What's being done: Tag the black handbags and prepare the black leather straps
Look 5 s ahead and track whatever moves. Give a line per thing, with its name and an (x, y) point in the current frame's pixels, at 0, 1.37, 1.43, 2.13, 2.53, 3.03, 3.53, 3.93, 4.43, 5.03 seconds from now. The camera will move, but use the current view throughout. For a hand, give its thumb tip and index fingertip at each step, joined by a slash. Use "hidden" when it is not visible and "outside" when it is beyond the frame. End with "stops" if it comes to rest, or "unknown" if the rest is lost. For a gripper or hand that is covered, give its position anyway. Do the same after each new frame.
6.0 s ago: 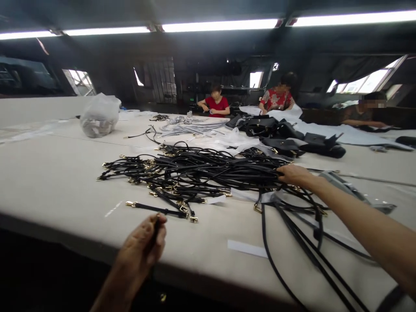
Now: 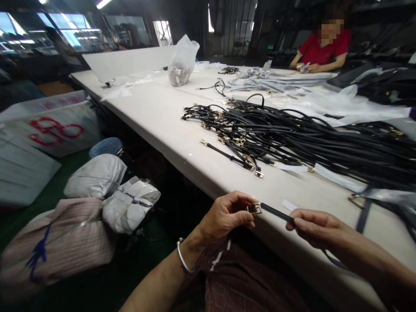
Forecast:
short black strap with gold buckle: (252, 209) (272, 222) (274, 223) (300, 237) (311, 243) (303, 240) (304, 242) (308, 244) (296, 225) (289, 226)
long black leather strap: (286, 218) (276, 216) (279, 220) (363, 243) (355, 246) (358, 250) (345, 251) (302, 237) (308, 224) (332, 235)
left hand: (259, 218)/(259, 205) (293, 231)/(295, 223) (296, 235)/(301, 230) (314, 248)/(306, 251) (319, 243)/(316, 256) (311, 244)/(312, 237) (315, 248)/(313, 233) (315, 255)/(316, 225) (305, 236)/(302, 223) (304, 238)/(299, 226)
right hand: (290, 219)/(286, 232) (271, 217)/(270, 193) (268, 218)/(266, 194) (338, 238)/(322, 231) (346, 246)/(328, 240) (338, 247)/(321, 243) (329, 266)/(313, 248) (312, 239)/(301, 214) (317, 232)/(304, 224) (329, 220)/(326, 232)

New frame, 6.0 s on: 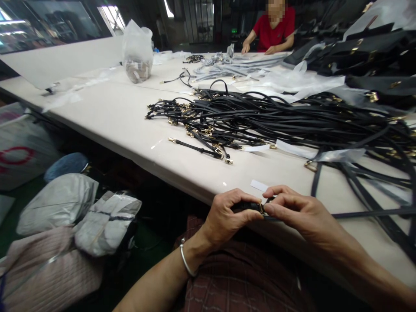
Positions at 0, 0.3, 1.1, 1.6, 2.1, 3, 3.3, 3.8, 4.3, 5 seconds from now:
short black strap with gold buckle: (252, 207) (249, 210) (244, 204) (244, 202) (248, 203) (253, 206) (254, 203) (268, 203) (211, 224) (212, 221)
long black leather strap: (273, 211) (268, 213) (274, 209) (262, 190) (266, 193) (283, 196) (291, 223) (332, 227) (314, 223) (220, 223)
left hand: (266, 215)/(262, 203) (265, 219)/(266, 210) (251, 208)/(246, 196) (247, 204)/(241, 207) (242, 205)/(241, 211) (248, 209)/(261, 222) (244, 211)/(248, 221) (222, 221)/(222, 222) (204, 229)/(207, 223) (219, 228)/(219, 217)
right hand: (265, 205)/(272, 219) (261, 206)/(270, 220) (253, 212)/(256, 203) (246, 202)/(251, 198) (243, 203)/(245, 200) (265, 192)/(267, 188) (279, 189)/(276, 189) (217, 207)/(223, 209) (208, 241)/(215, 229) (217, 218)/(227, 230)

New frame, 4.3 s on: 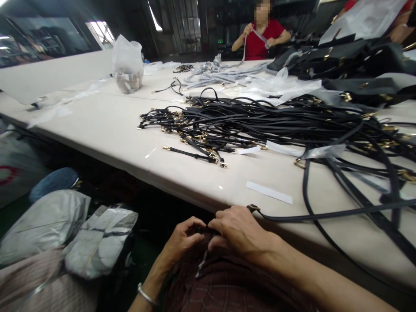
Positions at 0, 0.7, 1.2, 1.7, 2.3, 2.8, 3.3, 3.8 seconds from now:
short black strap with gold buckle: (209, 230) (209, 226) (214, 228) (215, 234) (218, 232) (217, 231) (223, 225) (237, 231)
long black leather strap: (306, 218) (217, 228) (224, 230) (276, 265) (283, 268) (326, 255) (325, 221) (323, 224)
left hand: (203, 236)/(205, 230) (216, 233)/(216, 221) (220, 231)/(222, 221) (230, 236)/(228, 234) (231, 234)/(229, 231) (216, 232)/(217, 228) (206, 230)/(207, 225) (235, 230)/(237, 232)
right hand: (207, 247)/(214, 234) (214, 223)/(226, 234) (216, 222)/(231, 241) (217, 225)/(236, 244) (223, 225)/(238, 245) (223, 233)/(233, 242) (243, 218)/(246, 239) (244, 234)/(243, 242)

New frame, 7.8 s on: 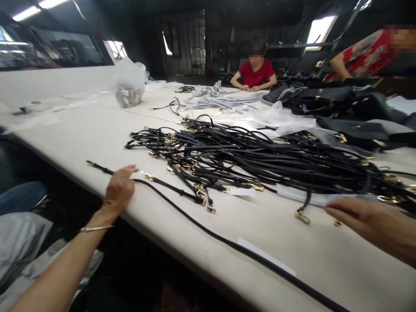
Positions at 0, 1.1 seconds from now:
short black strap with gold buckle: (108, 172) (86, 177)
long black leather strap: (240, 249) (237, 238)
left hand: (130, 177)/(138, 171) (227, 177)/(241, 177)
right hand: (328, 213)/(326, 212) (250, 186)/(254, 196)

